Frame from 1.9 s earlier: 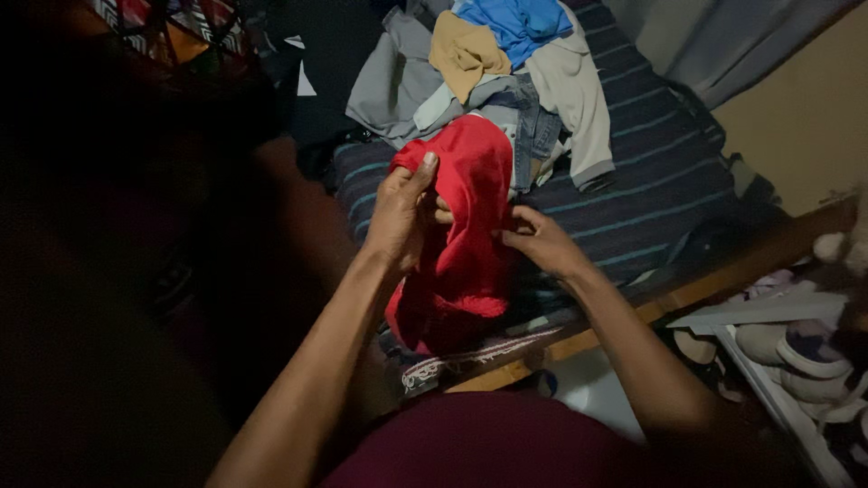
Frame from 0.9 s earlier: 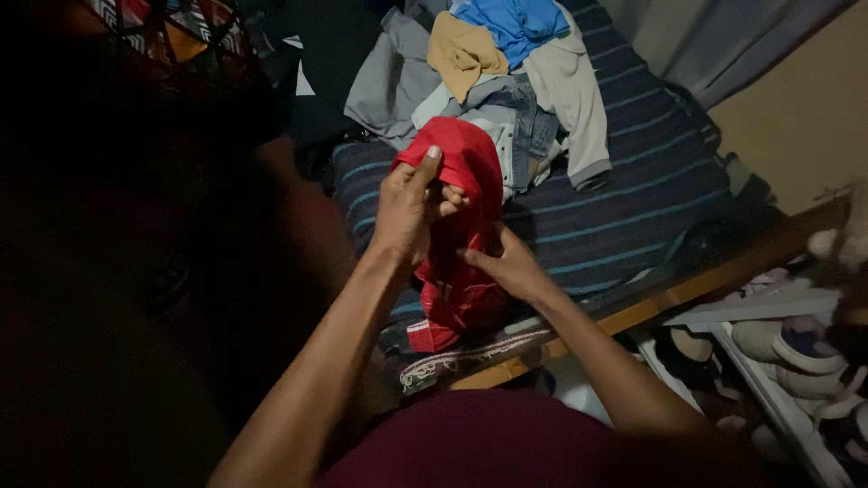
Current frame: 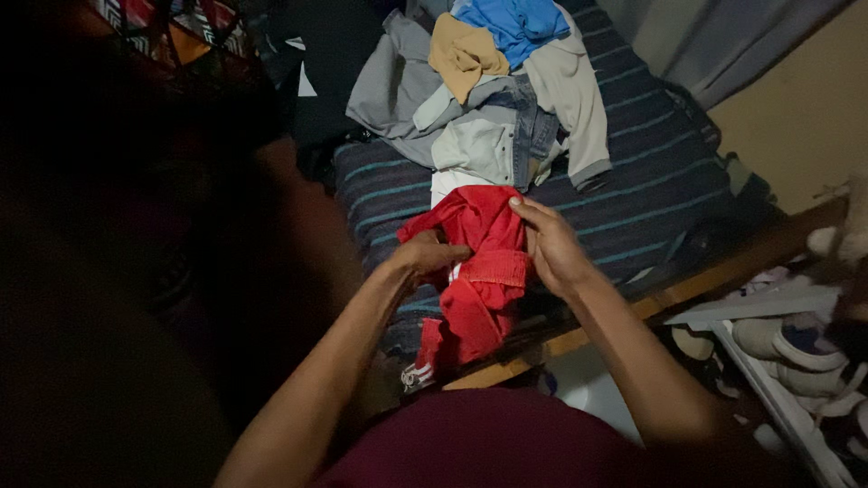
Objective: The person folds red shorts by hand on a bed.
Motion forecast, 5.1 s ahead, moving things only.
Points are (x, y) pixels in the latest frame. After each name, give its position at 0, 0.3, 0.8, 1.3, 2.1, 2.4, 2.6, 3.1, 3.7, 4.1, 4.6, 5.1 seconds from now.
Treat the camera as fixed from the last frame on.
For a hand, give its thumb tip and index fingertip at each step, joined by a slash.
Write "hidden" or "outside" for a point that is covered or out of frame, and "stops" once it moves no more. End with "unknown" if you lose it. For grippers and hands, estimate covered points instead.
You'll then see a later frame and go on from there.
red shorts with white stripes: (477, 258) (482, 241) (480, 222) (481, 242) (489, 267) (477, 253) (475, 253) (464, 267) (466, 250) (491, 241) (487, 250) (487, 251)
left hand: (472, 247)/(458, 255) (450, 233)/(449, 251) (401, 238)/(395, 199) (409, 259)/(404, 252) (463, 219)/(465, 223) (438, 189)/(442, 201) (445, 186)/(445, 199) (457, 203)/(452, 215) (408, 216)/(404, 228) (448, 218)/(428, 208) (473, 226)/(470, 234) (454, 206)/(458, 212)
right hand: (516, 199)/(492, 196) (541, 185)/(523, 167) (582, 190)/(564, 179) (556, 198)/(531, 182) (497, 228)/(513, 195) (545, 216)/(557, 199) (520, 210)/(529, 190) (498, 273)/(504, 271) (561, 180)/(557, 183) (562, 172)/(556, 176) (534, 194)/(518, 196) (568, 191)/(561, 201)

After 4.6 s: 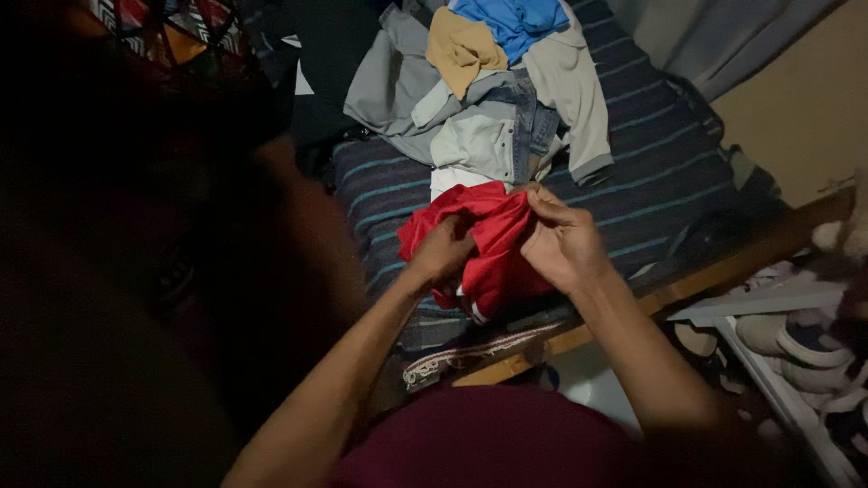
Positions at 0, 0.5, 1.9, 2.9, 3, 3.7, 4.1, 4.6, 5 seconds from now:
red shorts with white stripes: (488, 247) (488, 248) (472, 268) (483, 272) (483, 272) (491, 228) (487, 254) (488, 258) (480, 261)
left hand: (474, 223)/(471, 231) (454, 203)/(458, 209) (449, 191)/(443, 194) (488, 229)/(479, 241) (476, 220)/(472, 234) (403, 244)/(404, 253) (447, 209)/(433, 216) (447, 222)/(442, 209) (433, 195)/(436, 198)
right hand: (535, 190)/(518, 193) (569, 187)/(562, 197) (499, 221)/(485, 210) (491, 278)/(504, 273) (488, 254)/(485, 259) (629, 141)/(624, 152) (546, 191)/(558, 201) (528, 219)/(528, 194) (516, 211)/(508, 203)

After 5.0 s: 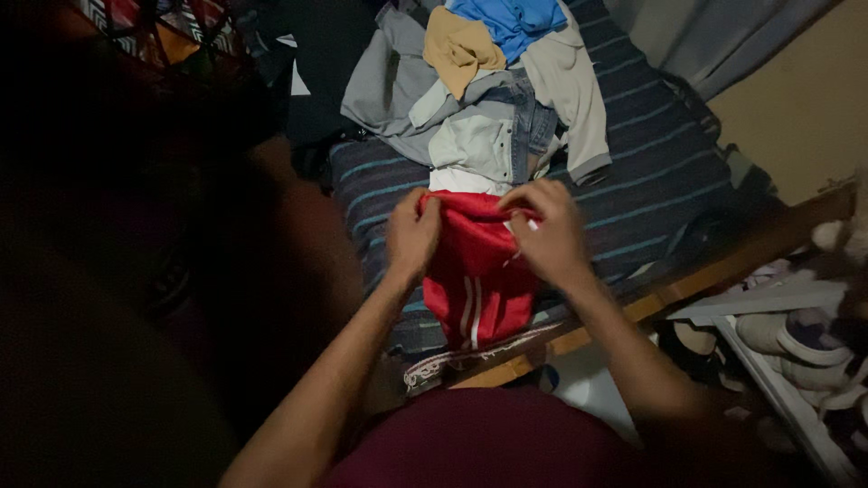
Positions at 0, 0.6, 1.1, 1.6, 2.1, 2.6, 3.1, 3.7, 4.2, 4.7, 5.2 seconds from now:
left hand: (433, 197)/(436, 200) (463, 200)/(456, 216) (481, 220)/(474, 224) (489, 228)/(481, 241) (462, 214)/(459, 233) (462, 193)/(445, 194) (475, 204)/(481, 208) (489, 206)/(464, 188) (439, 190)/(445, 204) (448, 191)/(443, 207) (452, 177)/(444, 186)
right hand: (516, 214)/(509, 206) (477, 230)/(477, 225) (492, 289)/(499, 292) (500, 279)/(505, 279) (520, 203)/(514, 214) (557, 182)/(586, 218) (504, 215)/(512, 184) (521, 190)/(501, 198) (518, 212)/(518, 203) (499, 242)/(499, 217) (535, 206)/(532, 208)

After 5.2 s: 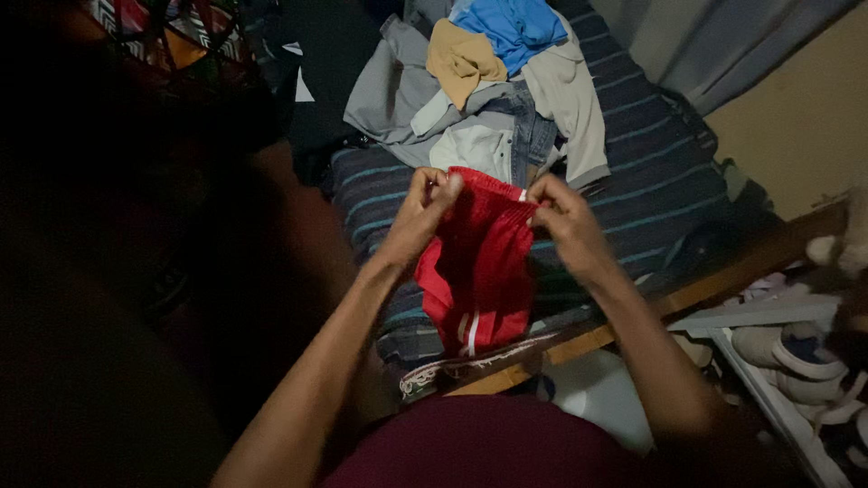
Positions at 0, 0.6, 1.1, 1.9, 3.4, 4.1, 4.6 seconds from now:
red shorts with white stripes: (477, 260) (479, 265) (478, 269) (493, 256) (499, 234) (501, 237) (502, 242)
left hand: (453, 182)/(445, 190) (485, 222)/(460, 183) (464, 209)/(465, 197) (472, 248)/(467, 244) (481, 258)/(466, 261) (478, 222)/(488, 231) (461, 217)/(463, 220)
right hand: (536, 210)/(533, 212) (511, 225)/(511, 216) (505, 247)/(523, 217) (542, 194)/(525, 197) (572, 164)/(548, 157) (551, 194)/(526, 158) (568, 189)/(542, 170)

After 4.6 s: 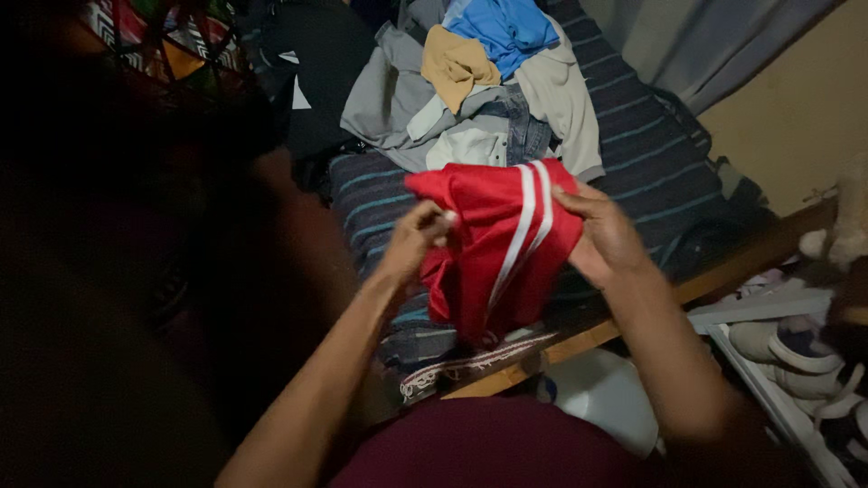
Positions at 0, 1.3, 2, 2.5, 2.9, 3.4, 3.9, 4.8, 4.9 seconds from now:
red shorts with white stripes: (495, 241) (499, 246) (482, 239) (470, 231) (493, 233) (488, 225) (492, 240) (483, 239) (477, 239)
left hand: (454, 218)/(456, 221) (490, 237)/(458, 204) (464, 207)/(468, 213) (436, 175)/(446, 172) (497, 233)/(492, 191) (481, 222)/(479, 220) (505, 237)/(488, 214) (391, 223)/(391, 204) (383, 219)/(386, 198)
right hand: (558, 187)/(532, 169) (562, 174)/(529, 171) (537, 184)/(522, 176) (479, 247)/(484, 228) (541, 190)/(525, 186) (508, 228)/(532, 158) (542, 206)/(530, 164) (588, 201)/(574, 182) (582, 211)/(569, 185)

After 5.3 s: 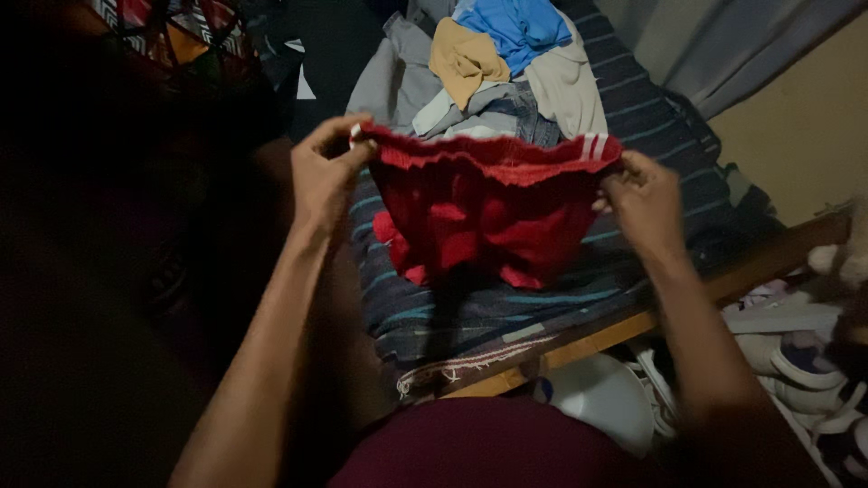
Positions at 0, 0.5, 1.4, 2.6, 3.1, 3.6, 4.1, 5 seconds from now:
red shorts with white stripes: (486, 206) (480, 239) (465, 8) (472, 249) (461, 238) (466, 240) (443, 224) (429, 215)
left hand: (368, 151)/(368, 123) (375, 199)/(375, 187) (356, 132)/(346, 56) (379, 233)/(377, 241) (390, 220)/(387, 218) (390, 221)/(387, 217) (451, 238)/(444, 235) (465, 233)/(453, 208)
right hand: (604, 182)/(597, 167) (573, 208)/(566, 215) (676, 103)/(664, 80) (569, 230)/(560, 243) (540, 221)/(533, 211) (551, 212)/(547, 203) (485, 230)/(490, 221) (483, 224)/(473, 210)

